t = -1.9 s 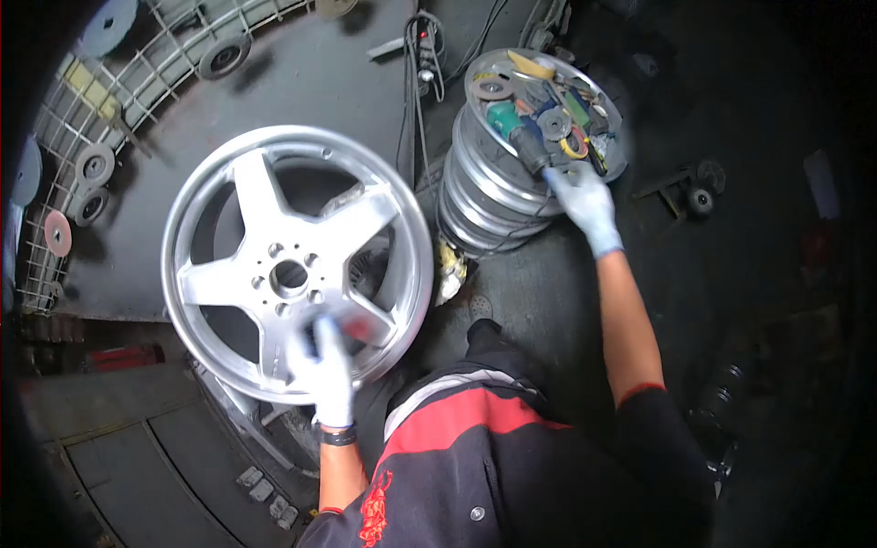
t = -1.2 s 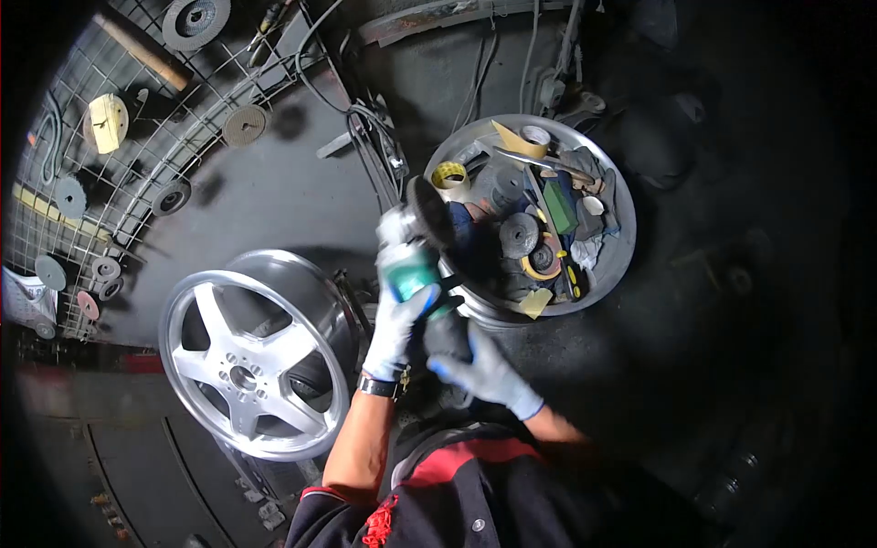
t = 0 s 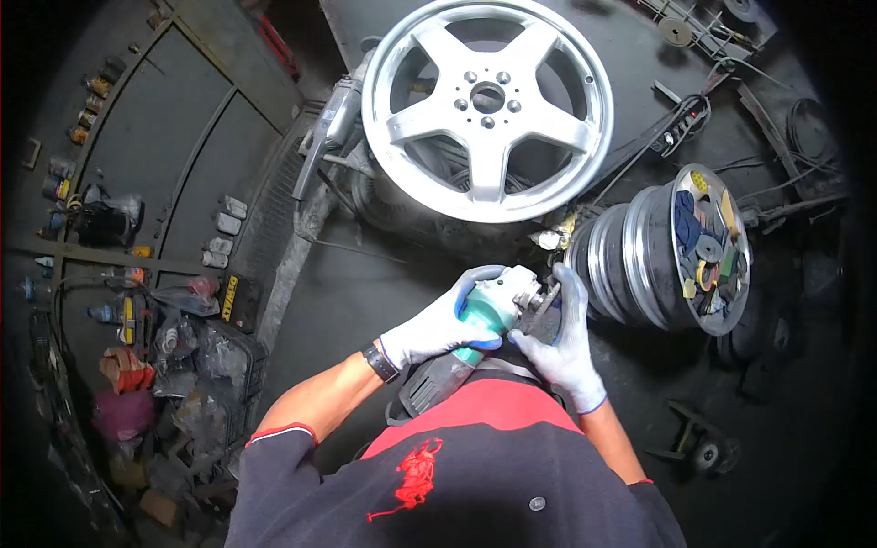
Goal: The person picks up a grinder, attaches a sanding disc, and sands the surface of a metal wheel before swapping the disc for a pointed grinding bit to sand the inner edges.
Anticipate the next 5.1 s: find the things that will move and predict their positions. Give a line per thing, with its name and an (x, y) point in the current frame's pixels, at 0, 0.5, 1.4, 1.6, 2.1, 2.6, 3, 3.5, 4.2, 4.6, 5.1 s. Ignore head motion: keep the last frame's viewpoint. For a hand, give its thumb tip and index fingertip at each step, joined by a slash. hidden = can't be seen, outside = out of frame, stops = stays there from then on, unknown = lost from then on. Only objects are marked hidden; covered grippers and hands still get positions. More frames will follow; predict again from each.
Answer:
green angle grinder: (476, 333) (460, 330) (457, 325) (459, 317) (455, 320) (456, 318) (472, 318) (542, 297) (630, 270) (644, 265) (644, 272)
reddish flap sanding disc: (541, 310) (520, 315) (514, 282) (515, 279) (506, 276) (504, 271) (528, 273) (574, 267) (702, 231) stops
metal grinder lock nut: hidden hidden (516, 283) hidden hidden hidden hidden (646, 302) (674, 256) (686, 233) (689, 241)
left hand: (498, 340)/(503, 267) (482, 352)/(483, 275) (472, 315)/(477, 271) (473, 309)/(479, 271) (463, 303)/(482, 300) (461, 299)/(484, 297) (482, 293)/(504, 302) (548, 277)/(566, 286) (637, 256)/(634, 263) (652, 249)/(650, 259) (654, 256)/(648, 260)
right hand: (517, 334)/(560, 266) (541, 291)/(528, 281) (518, 287)/(528, 291) (520, 290)/(522, 282) (508, 285)/(515, 266) (517, 289)/(512, 262) (534, 284)/(540, 266) (657, 280)/(641, 284) (717, 234)/(720, 242) (684, 240)/(692, 215) (689, 253)/(687, 235)

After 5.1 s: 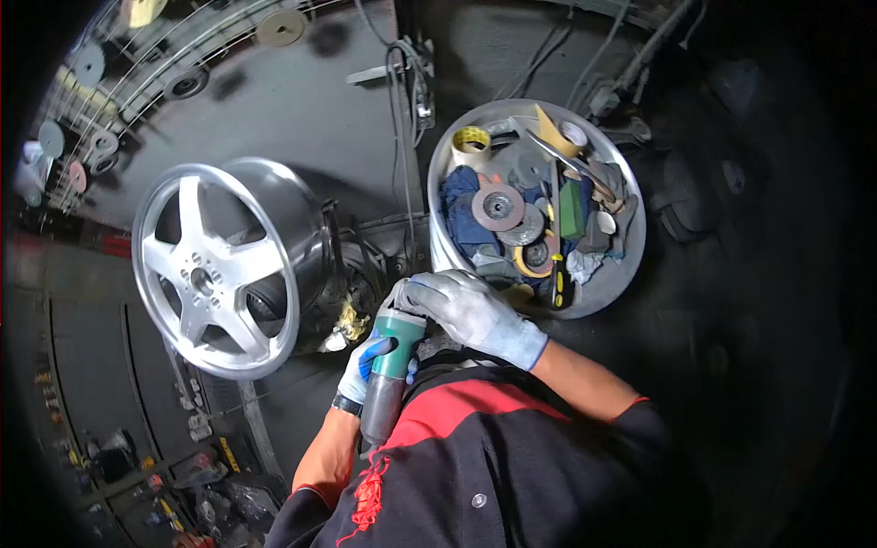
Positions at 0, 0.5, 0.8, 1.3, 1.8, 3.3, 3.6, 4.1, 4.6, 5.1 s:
green angle grinder: (392, 356) (409, 351) (411, 350) (414, 345) (397, 347) (267, 471) (277, 481) (322, 519) outside (289, 527)
metal grinder lock nut: (423, 289) (437, 291) (446, 289) (440, 292) (416, 289) (280, 447) (293, 467) (351, 519) outside (313, 533)
long pointed grinding bit: (551, 151) (551, 151) (551, 151) (551, 151) (543, 142) (338, 438) (352, 446) (406, 502) (416, 523) (364, 508)
left hand: (387, 339)/(408, 324) (407, 335)/(424, 322) (408, 331)/(426, 318) (411, 331)/(425, 317) (392, 334)/(405, 315) (279, 481)/(258, 423) (289, 494)/(269, 439) (334, 534)/(327, 490) outside/(348, 528) (300, 543)/(296, 506)
right hand: (431, 305)/(411, 288) (436, 285)/(437, 265) (447, 298)/(446, 263) (506, 221)/(516, 207) (539, 151)/(550, 150) (301, 459)/(312, 450) (326, 470)/(330, 459) (374, 516)/(380, 509) (392, 543)/(400, 538) (343, 527)/(344, 516)

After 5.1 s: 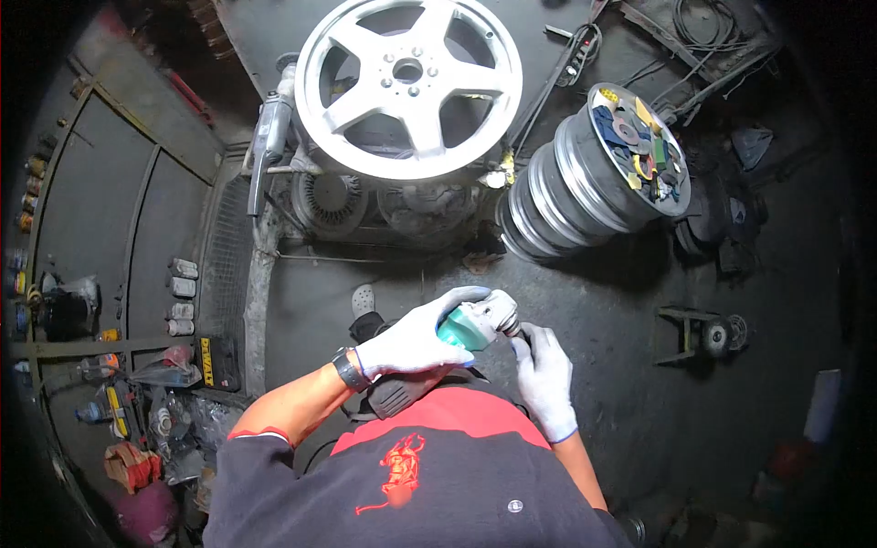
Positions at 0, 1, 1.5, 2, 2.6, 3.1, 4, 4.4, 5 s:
green angle grinder: (452, 337) (326, 198) (440, 212) (497, 338) (495, 310) (422, 233) (484, 273) (497, 326) (496, 323)
metal grinder lock nut: (511, 326) (489, 216) (475, 161) (553, 296) (547, 255) (449, 195) (522, 231) (541, 284) (541, 277)
long pointed grinding bit: (522, 336) (481, 191) (453, 113) (543, 243) (532, 209) (425, 154) (496, 188) (520, 239) (517, 233)
left hand: (472, 359)/(483, 291) (328, 216)/(355, 167) (372, 255)/(423, 169) (446, 371)/(455, 328) (449, 348)/(456, 305) (434, 205)/(450, 215) (308, 42)/(288, 33) (330, 38)/(319, 47) (310, 78)/(302, 80)
right hand: (521, 340)/(524, 324) (377, 197)/(395, 200) (411, 219)/(441, 207) (518, 320)/(536, 314) (519, 302)/(531, 281) (416, 218)/(468, 225) (517, 270)/(501, 252) (534, 323)/(521, 301) (534, 319)/(520, 297)

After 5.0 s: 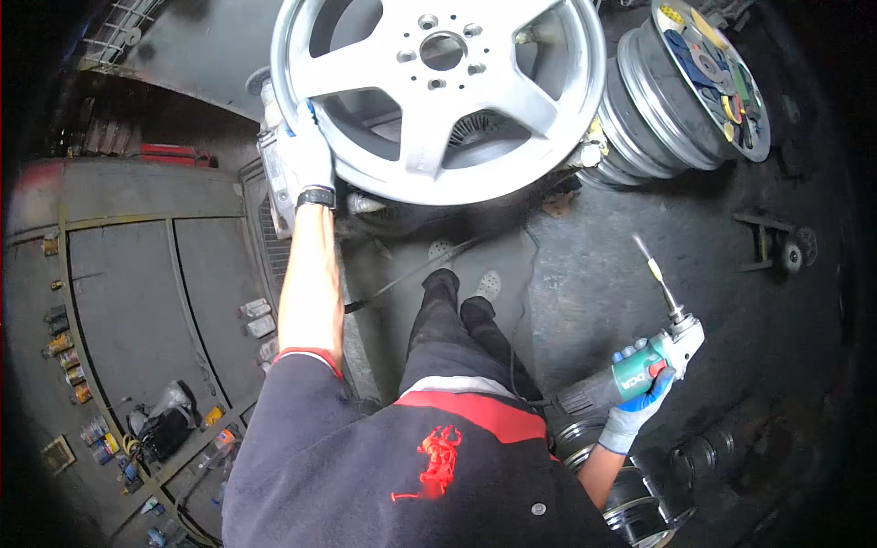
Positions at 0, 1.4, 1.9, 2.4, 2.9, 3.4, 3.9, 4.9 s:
green angle grinder: (636, 373) (570, 386) (559, 382) (583, 376) (530, 338) (541, 320) (523, 321) (555, 307)
metal grinder lock nut: (678, 315) (621, 304) (614, 295) (629, 305) (548, 273) (565, 249) (535, 255) (551, 237)
long pointed grinding bit: (656, 271) (598, 241) (585, 237) (600, 258) (518, 234) (542, 213) (509, 218) (512, 212)
silver five-spoke wheel: (441, 51) (418, 61) (400, 49) (481, 56) stops
left hand: (304, 101)/(294, 103) (291, 198)/(302, 204) (227, 120)/(221, 137) (415, 209)/(407, 212) (541, 319)/(552, 296) (560, 275)/(577, 279) (531, 280)/(553, 281) (561, 258)/(579, 258)
right hand: (673, 372)/(656, 334) (638, 373)/(606, 328) (626, 375)/(596, 322) (600, 373)/(610, 335) (524, 342)/(579, 301) (535, 316)/(594, 287) (502, 320)/(568, 291) (552, 301)/(590, 262)

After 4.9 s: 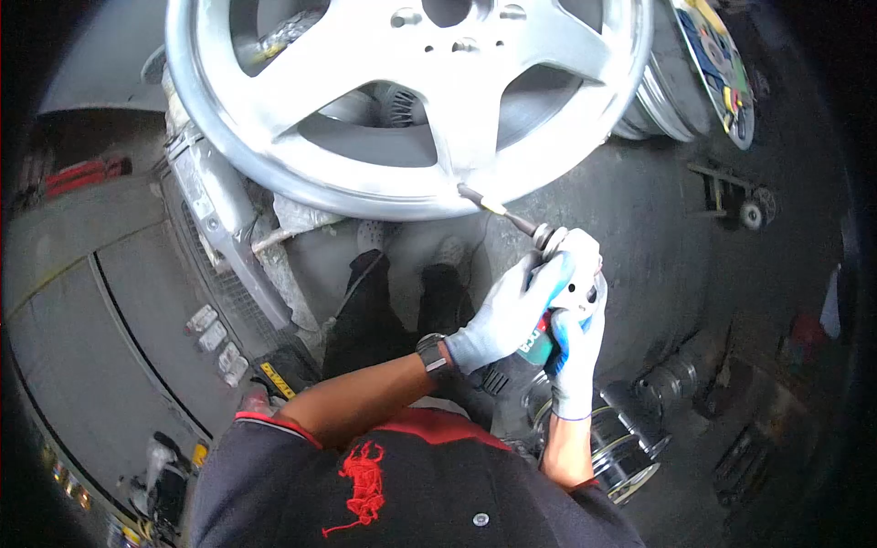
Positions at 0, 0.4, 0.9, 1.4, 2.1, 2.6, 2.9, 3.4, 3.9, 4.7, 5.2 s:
green angle grinder: (554, 312) (595, 272) (592, 247) (609, 255) (583, 264) (621, 263) (598, 276) (612, 274) (604, 281) (604, 278) (590, 282)
metal grinder lock nut: (543, 236) (571, 206) (557, 202) (583, 196) (550, 204) (613, 194) (584, 214) (614, 208) (598, 218) (599, 211) (575, 223)
long pointed grinding bit: (495, 208) (520, 193) (506, 195) (530, 187) (496, 196) (568, 168) (534, 190) (572, 173) (555, 185) (556, 179) (530, 191)
left hand: (560, 264)/(571, 254) (597, 231)/(596, 211) (590, 220)/(576, 200) (609, 224)/(601, 203) (572, 231)/(569, 211) (632, 224)/(619, 222) (605, 241)/(596, 233) (632, 236)/(621, 232) (614, 250)/(602, 236) (612, 242)/(598, 237) (594, 253)/(579, 252)
right hand: (555, 312)/(582, 257) (606, 262)/(607, 212) (585, 256)/(589, 201) (615, 246)/(612, 199) (588, 262)/(587, 209) (634, 253)/(634, 213) (605, 273)/(608, 227) (629, 263)/(628, 228) (610, 277)/(607, 241) (601, 277)/(612, 236) (583, 288)/(598, 242)

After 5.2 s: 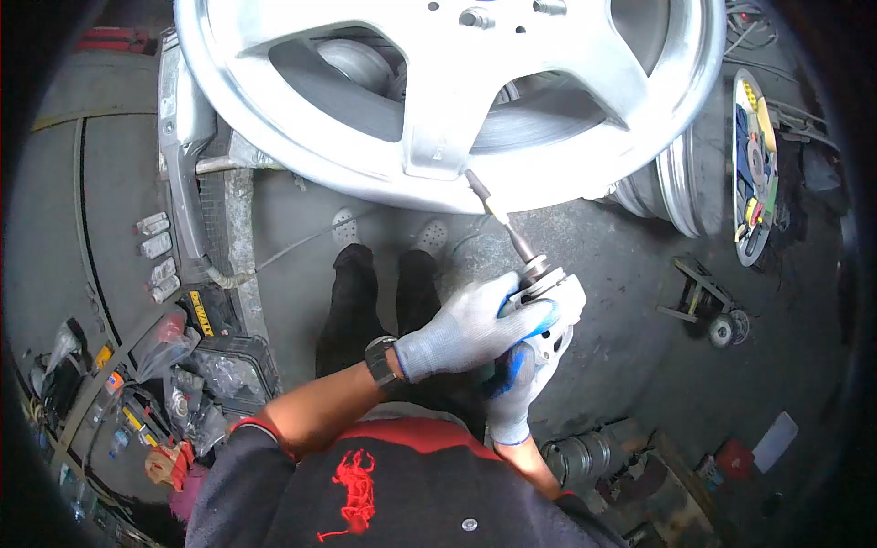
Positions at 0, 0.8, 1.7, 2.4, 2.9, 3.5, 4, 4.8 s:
long pointed grinding bit: (497, 212) (517, 206) (498, 214) (502, 207) (492, 206) (493, 205) (496, 206) (513, 207)
left hand: (543, 309)/(527, 301) (552, 302)/(550, 289) (528, 309)/(525, 291) (530, 305)/(512, 302) (518, 304)/(512, 293) (523, 299)/(512, 292) (528, 301)/(514, 294) (533, 300)/(533, 283)
right hand: (514, 343)/(554, 299) (523, 336)/(566, 298) (498, 344)/(545, 304) (497, 341)/(543, 299) (484, 335)/(540, 299) (492, 334)/(541, 300) (500, 330)/(537, 297) (493, 332)/(548, 300)

